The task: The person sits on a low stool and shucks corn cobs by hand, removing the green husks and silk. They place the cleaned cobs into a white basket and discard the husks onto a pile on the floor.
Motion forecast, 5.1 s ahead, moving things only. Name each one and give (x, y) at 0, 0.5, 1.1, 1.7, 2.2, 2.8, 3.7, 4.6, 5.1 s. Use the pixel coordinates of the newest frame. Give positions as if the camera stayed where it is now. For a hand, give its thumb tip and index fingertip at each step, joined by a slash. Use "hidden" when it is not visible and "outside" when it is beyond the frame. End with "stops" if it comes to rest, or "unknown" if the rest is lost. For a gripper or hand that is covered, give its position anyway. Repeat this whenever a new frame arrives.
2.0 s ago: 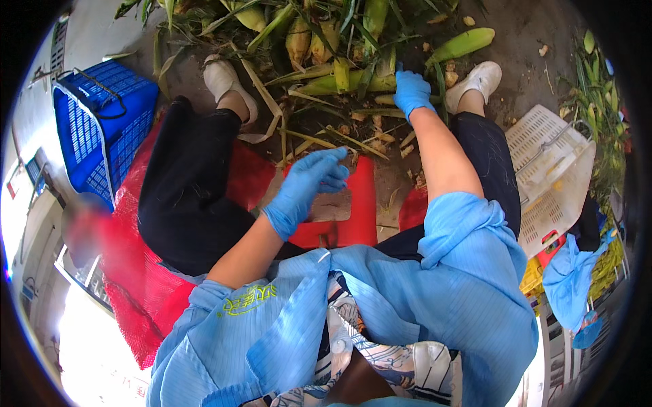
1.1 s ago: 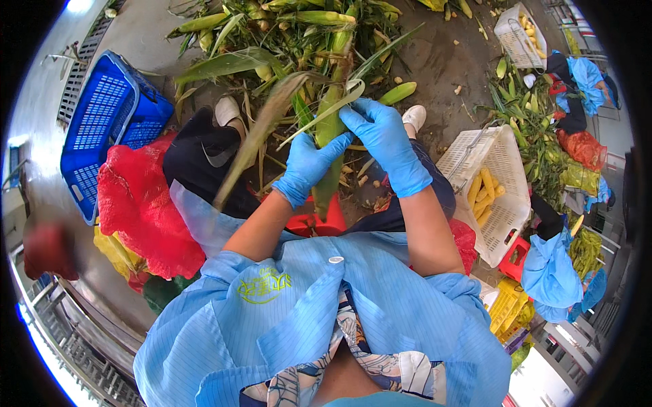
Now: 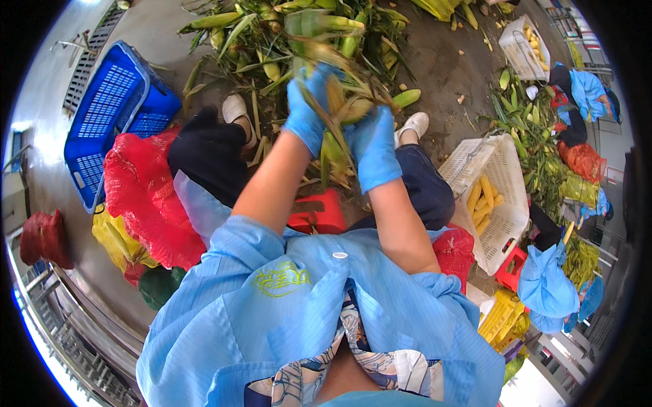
ear of corn: (338, 107) (318, 75) (329, 80) (352, 105) (340, 102) (282, 65) (311, 89) (357, 124) (227, 75)
left hand: (327, 64)/(327, 63) (286, 30)/(301, 40) (313, 32)/(315, 40) (367, 131)/(349, 70) (381, 141)/(366, 79) (239, 24)/(256, 26) (299, 48)/(305, 44) (367, 157)/(369, 112) (208, 50)/(224, 53)
right hand: (374, 97)/(360, 86) (338, 106)/(352, 81) (411, 121)/(397, 149) (346, 86)/(347, 80) (389, 88)/(368, 90) (441, 135)/(412, 126) (347, 113)/(352, 106) (361, 119)/(346, 114) (357, 114)/(363, 116)

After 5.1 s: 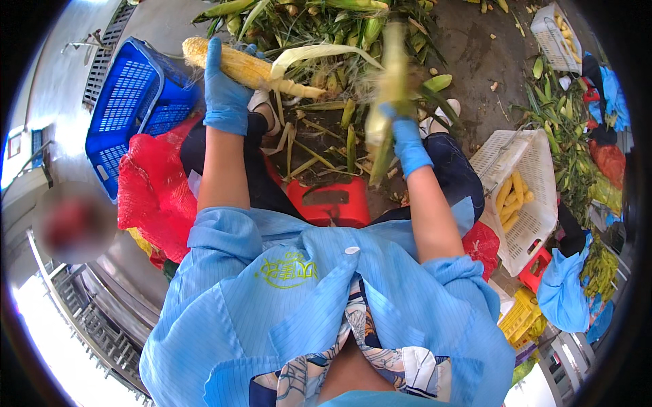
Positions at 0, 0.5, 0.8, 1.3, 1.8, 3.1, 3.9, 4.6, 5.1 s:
ear of corn: (240, 66) (308, 81) (303, 82) (334, 93) (306, 120) (330, 131) (376, 168) (397, 137) (416, 110)
left hand: (216, 43)/(235, 43) (308, 56)/(315, 64) (281, 55)/(311, 60) (359, 89)/(342, 85) (302, 109)/(330, 115) (332, 114)/(341, 118) (363, 131)/(398, 174) (368, 130)/(372, 135) (401, 141)/(387, 110)
right hand: (384, 103)/(391, 103) (326, 128)/(336, 107) (393, 103)/(383, 124) (348, 145)/(360, 141) (514, 182)/(511, 188) (474, 263)/(477, 261) (414, 154)/(411, 112) (432, 100)/(414, 86) (441, 79)/(427, 75)

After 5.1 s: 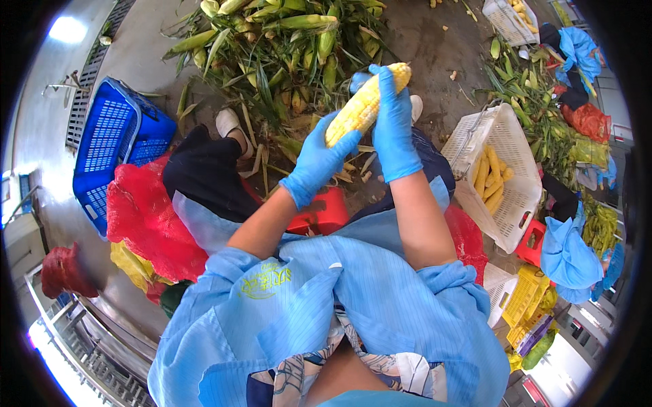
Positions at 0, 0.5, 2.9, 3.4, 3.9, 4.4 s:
ear of corn: (367, 105) (312, 97) hidden hidden hidden hidden
ear of corn: (393, 86) (393, 86) (393, 86) (346, 113) (304, 146) (319, 128)
left hand: (357, 135)/(342, 111) (283, 100)/(298, 114) (303, 160)/(302, 155) (306, 161)/(305, 142) (319, 144)/(316, 128) (334, 145)/(315, 127)
right hand: (383, 70)/(372, 71) (365, 112)/(365, 61) (366, 112)/(379, 114) (336, 141)/(343, 145) (375, 97)/(378, 86) (328, 119)/(332, 120)

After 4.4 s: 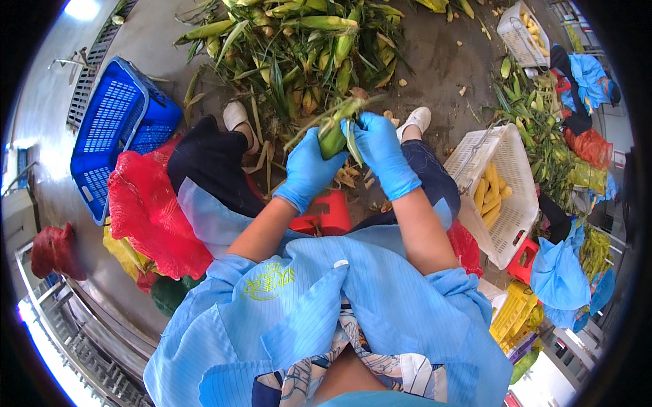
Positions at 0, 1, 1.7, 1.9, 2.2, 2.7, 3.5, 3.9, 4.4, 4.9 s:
ear of corn: (334, 132) (270, 97) (300, 103) (314, 111) (324, 116) (388, 117) (397, 123) (382, 132) (379, 148) (368, 160)
left hand: (346, 151)/(328, 131) (207, 68)/(220, 58) (264, 76)/(277, 65) (285, 91)/(295, 78) (287, 96)/(304, 87) (297, 105)/(322, 98) (379, 172)/(378, 160) (369, 181)/(353, 177) (364, 197)/(360, 197) (344, 209)/(339, 202)
right hand: (342, 124)/(346, 125) (395, 171)/(383, 156) (298, 132)/(322, 94) (315, 132)/(333, 98) (333, 124)/(345, 96) (432, 95)/(409, 93) (431, 90)/(406, 83) (385, 119)/(378, 118) (379, 135)/(368, 138) (379, 137)/(342, 148)

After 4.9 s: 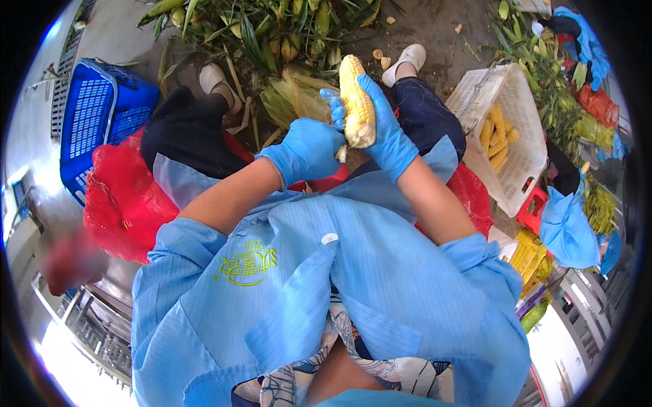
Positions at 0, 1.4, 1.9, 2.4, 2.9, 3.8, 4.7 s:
ear of corn: (357, 102) (359, 97) (408, 63) (431, 92) hidden hidden hidden
ear of corn: hidden hidden hidden hidden hidden (318, 67) (318, 82)
left hand: (336, 159)/(330, 151) (346, 52)/(342, 38) (355, 130)/(358, 100) (391, 155)/(393, 141) (298, 96)/(304, 94) (294, 87)/(304, 55) (330, 108)/(311, 82)
right hand: (366, 75)/(325, 91) (376, 95)/(350, 90) (426, 63)/(393, 51) (437, 86)/(428, 78) (470, 65)/(464, 58) (331, 66)/(322, 75) (338, 72)/(335, 73)

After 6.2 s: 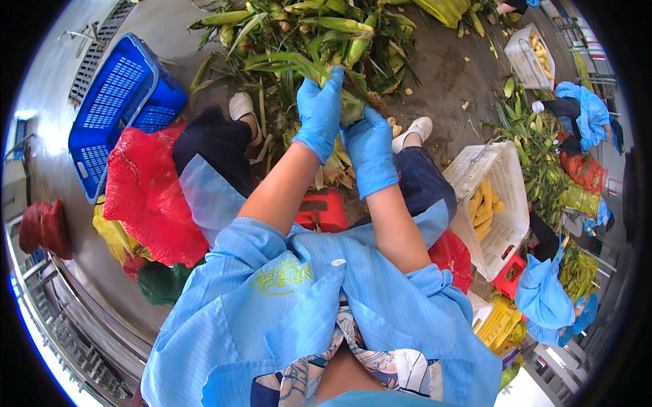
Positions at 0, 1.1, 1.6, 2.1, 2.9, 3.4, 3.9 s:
ear of corn: (347, 105) (321, 102) (346, 108) (421, 118) (406, 100) (415, 106) (394, 89)
left hand: (338, 67)/(337, 68) (269, 66)/(284, 64) (317, 88)/(325, 81) (326, 112)/(337, 141) (376, 130)/(362, 120) (374, 135)/(370, 136) (374, 160)/(376, 164)
right hand: (369, 103)/(355, 93) (346, 128)/(359, 98) (347, 134)/(362, 97) (446, 94)/(435, 95) (413, 74)/(424, 67) (403, 95)/(398, 91) (413, 75)/(405, 76)

